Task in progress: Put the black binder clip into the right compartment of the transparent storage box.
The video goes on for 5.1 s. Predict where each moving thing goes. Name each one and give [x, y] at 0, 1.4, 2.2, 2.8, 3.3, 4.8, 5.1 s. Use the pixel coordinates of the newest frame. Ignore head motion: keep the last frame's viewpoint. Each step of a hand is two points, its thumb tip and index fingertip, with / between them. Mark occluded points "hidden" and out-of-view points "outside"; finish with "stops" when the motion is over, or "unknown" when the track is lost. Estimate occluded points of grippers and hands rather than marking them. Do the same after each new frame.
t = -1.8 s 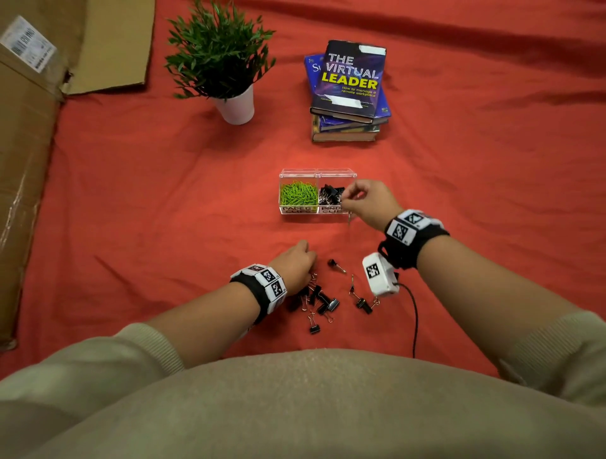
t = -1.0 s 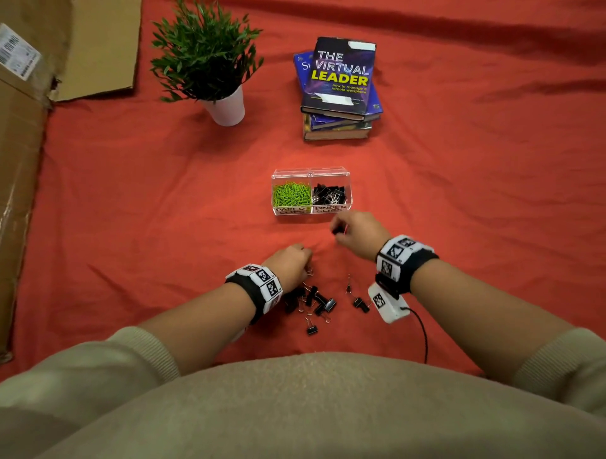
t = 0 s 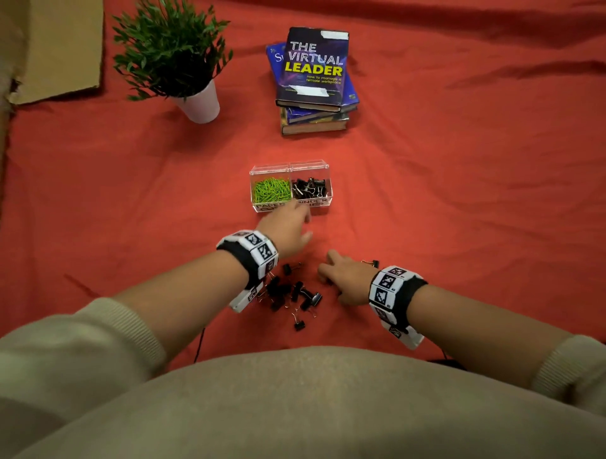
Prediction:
black binder clip: [375, 264] hidden [342, 270] [318, 164] hidden hidden hidden
black binder clip: hidden [335, 286] [335, 286] [335, 286] [335, 286] [310, 185] hidden
black binder clip: hidden hidden [295, 250] [305, 187] hidden hidden hidden
shiny black binder clip: [315, 300] [315, 300] [315, 300] [315, 300] [315, 300] [249, 269] [235, 258]
left hand: [314, 234]/[308, 222] [286, 272]/[291, 257] [298, 253]/[297, 247] [306, 192]/[303, 184] [298, 285]/[304, 271] [262, 263]/[260, 254] [256, 255]/[255, 246]
right hand: [343, 292]/[326, 280] [360, 286]/[356, 254] [341, 271]/[339, 269] [319, 176]/[317, 174] [332, 268]/[329, 265] [321, 186]/[316, 181] [282, 262]/[272, 253]

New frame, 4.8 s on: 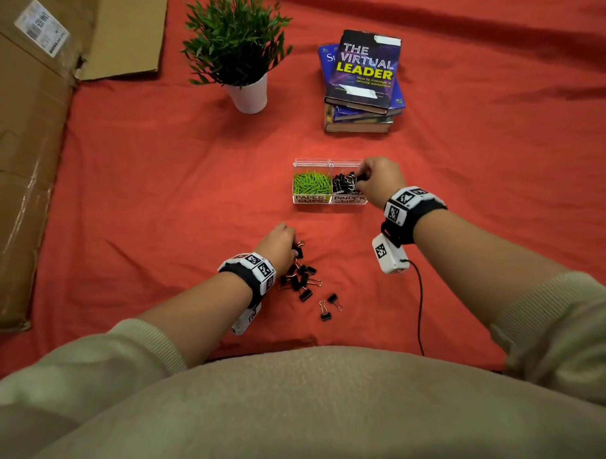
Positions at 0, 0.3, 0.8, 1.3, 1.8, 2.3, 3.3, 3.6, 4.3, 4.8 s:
shiny black binder clip: [297, 250] [289, 239] [314, 202] [344, 182] hidden hidden hidden hidden hidden hidden
black binder clip: [326, 316] [326, 316] [326, 316] [326, 316] [326, 316] [326, 316] [326, 314] [327, 297] [345, 214] hidden
black binder clip: [284, 280] [284, 280] [284, 280] [284, 280] [284, 280] [284, 280] [284, 280] [284, 280] [295, 279] [286, 264]
black binder clip: hidden [320, 254] [320, 254] [320, 254] [320, 254] [323, 263] [276, 272] [278, 274] hidden hidden
black binder clip: hidden hidden [316, 280] [354, 230] [352, 175] hidden hidden hidden hidden hidden
left hand: [295, 252]/[294, 244] [291, 244]/[291, 235] [320, 207]/[317, 202] [344, 184]/[342, 171] [329, 205]/[333, 192] [321, 268]/[319, 258] [276, 275]/[282, 268] [278, 277]/[283, 268] [291, 282]/[297, 274] [284, 270]/[288, 264]
right hand: [363, 184]/[358, 178] [317, 252]/[308, 243] [323, 281]/[312, 275] [354, 236]/[357, 229] [357, 178]/[354, 173] [351, 246]/[345, 238] [324, 317]/[322, 288] [334, 301]/[326, 287] [349, 214]/[347, 215] [316, 256]/[310, 252]

